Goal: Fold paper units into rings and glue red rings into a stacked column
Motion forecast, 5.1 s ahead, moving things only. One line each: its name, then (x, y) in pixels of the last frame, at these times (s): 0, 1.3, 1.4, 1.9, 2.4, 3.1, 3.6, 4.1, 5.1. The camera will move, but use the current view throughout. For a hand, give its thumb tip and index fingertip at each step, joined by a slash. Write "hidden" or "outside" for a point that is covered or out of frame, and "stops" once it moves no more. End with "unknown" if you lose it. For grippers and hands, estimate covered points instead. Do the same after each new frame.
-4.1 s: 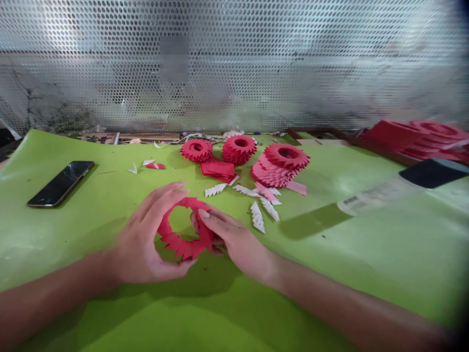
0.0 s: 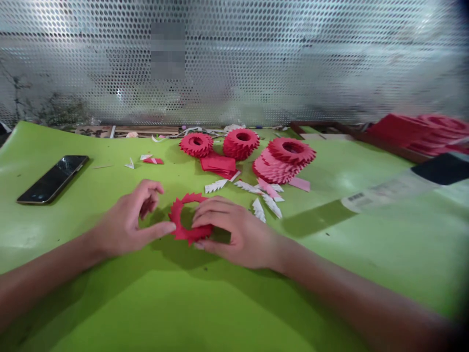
red serrated paper ring: (191, 218) (186, 207) (189, 200) (196, 205) (202, 205) (185, 222) stops
left hand: (176, 223)/(169, 203) (180, 233)/(174, 186) (175, 216)/(173, 206) (183, 215)/(172, 240) (183, 228)/(175, 221) (186, 246)/(179, 233) (178, 245)/(182, 238) (175, 242)/(181, 239) (178, 241)/(182, 235)
right hand: (192, 247)/(190, 232) (200, 201)/(202, 204) (205, 196)/(207, 198) (188, 236)/(194, 238) (193, 234)/(206, 239) (189, 249)/(188, 230) (190, 246)/(189, 237) (192, 244)/(191, 235) (189, 243)/(193, 231)

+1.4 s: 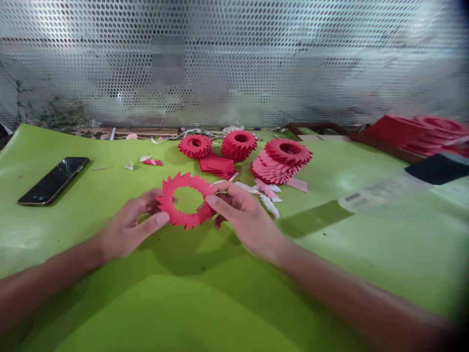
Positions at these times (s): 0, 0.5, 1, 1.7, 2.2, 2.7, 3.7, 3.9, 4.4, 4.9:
red serrated paper ring: (188, 200) (194, 205) (200, 205) (184, 223) (186, 224) (186, 222) stops
left hand: (173, 216)/(172, 206) (181, 215)/(171, 240) (182, 228)/(173, 221) (185, 246)/(178, 234) (177, 245)/(181, 238) (174, 242)/(180, 239) (177, 241)/(181, 235) (177, 241)/(182, 238) (176, 241)/(181, 238) (176, 241)/(178, 238)
right hand: (203, 196)/(205, 198) (186, 235)/(192, 238) (191, 233)/(204, 239) (188, 249)/(187, 230) (189, 246)/(187, 237) (191, 244)/(190, 235) (187, 243)/(192, 231) (190, 241)/(190, 233) stops

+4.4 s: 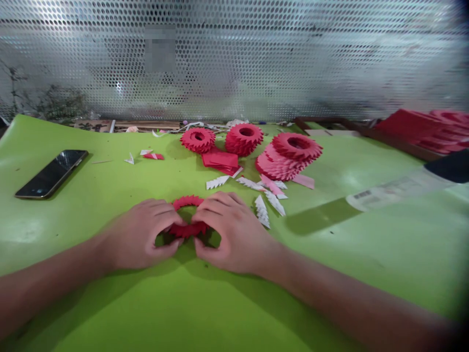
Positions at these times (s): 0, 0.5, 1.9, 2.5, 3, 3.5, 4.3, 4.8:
red serrated paper ring: (188, 217) (188, 215) (189, 211) (187, 229) (186, 218) (188, 225) (187, 230) (185, 214)
left hand: (178, 237)/(182, 234) (178, 237)/(179, 234) (188, 270)/(177, 165) (190, 262)/(189, 181) (201, 258)/(188, 174) (196, 257)/(200, 185) (180, 214)/(187, 206) (189, 250)/(190, 180)
right hand: (194, 237)/(193, 228) (192, 236)/(194, 229) (196, 207)/(199, 211) (193, 202)/(188, 203) (192, 200)/(186, 215) unknown

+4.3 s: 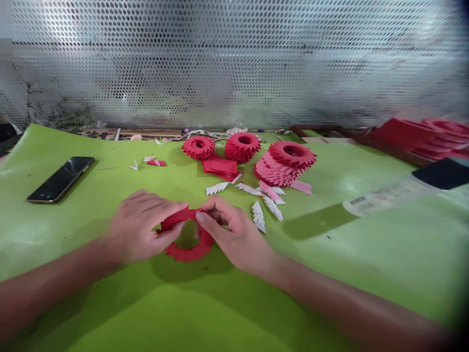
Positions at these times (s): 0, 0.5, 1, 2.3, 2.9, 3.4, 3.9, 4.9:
red serrated paper ring: (188, 234) (186, 218) (185, 227) (183, 214) (182, 223) (182, 217) (185, 227) (179, 217)
left hand: (181, 218)/(189, 211) (190, 252)/(192, 185) (189, 248)/(198, 191) (191, 244)/(178, 179) (194, 253)/(192, 190) (195, 252)/(183, 182) (193, 262)/(189, 190) (192, 248)/(184, 185)
right hand: (193, 211)/(200, 225) (198, 202)/(198, 211) (192, 209)/(188, 219) (187, 191)/(189, 202) (187, 189)/(185, 203) (190, 188)/(192, 207) (187, 195)/(188, 211) (193, 194)/(192, 210)

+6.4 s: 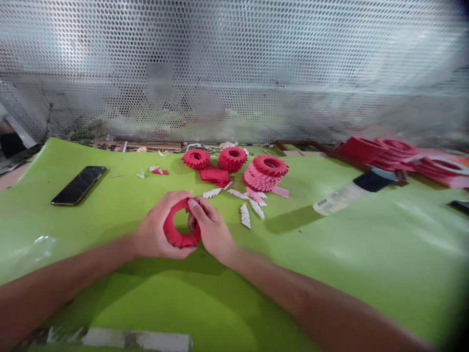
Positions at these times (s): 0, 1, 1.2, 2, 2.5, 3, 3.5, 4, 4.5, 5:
red serrated paper ring: (183, 223) (185, 218) (192, 212) (193, 207) (187, 212) (187, 208) (180, 215) (184, 223) (186, 216) (184, 217)
left hand: (193, 243)/(193, 194) (198, 250)/(192, 191) (188, 234)/(192, 200) (190, 231)/(190, 218) (181, 231)/(184, 220) (182, 234)/(180, 191) (186, 242)/(185, 189) (197, 247)/(198, 195) (198, 249)/(192, 189) (197, 242)/(190, 189)
right hand: (187, 196)/(189, 212) (187, 196)/(186, 211) (195, 192)/(195, 207) (200, 192)/(198, 186) (188, 232)/(186, 220) (188, 229)/(188, 216) (200, 203)/(200, 193) (188, 197)/(187, 209) (192, 192)/(192, 211) (188, 196)/(189, 208)

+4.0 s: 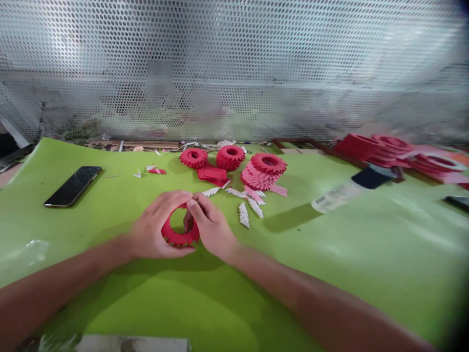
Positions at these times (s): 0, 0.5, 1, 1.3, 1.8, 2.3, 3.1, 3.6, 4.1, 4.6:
red serrated paper ring: (180, 224) (182, 216) (180, 218) (179, 218) (179, 216) (196, 141) (195, 153) stops
bunch of white folded paper pieces: (248, 212) (248, 212) (248, 212) (248, 212) (248, 212) (248, 212) (248, 212) (248, 212) (230, 221) (213, 242)
left hand: (194, 247)/(195, 195) (195, 250)/(188, 189) (194, 243)/(186, 189) (195, 244)/(186, 188) (193, 244)/(183, 185) (184, 228)/(191, 208) (179, 228)/(191, 216) (178, 228)/(188, 217) (177, 228)/(189, 219) (179, 230)/(190, 222)
right hand: (185, 197)/(183, 209) (189, 192)/(189, 211) (185, 195)/(186, 208) (186, 194)/(185, 211) (187, 195)/(187, 208) (200, 137)/(199, 143) unknown

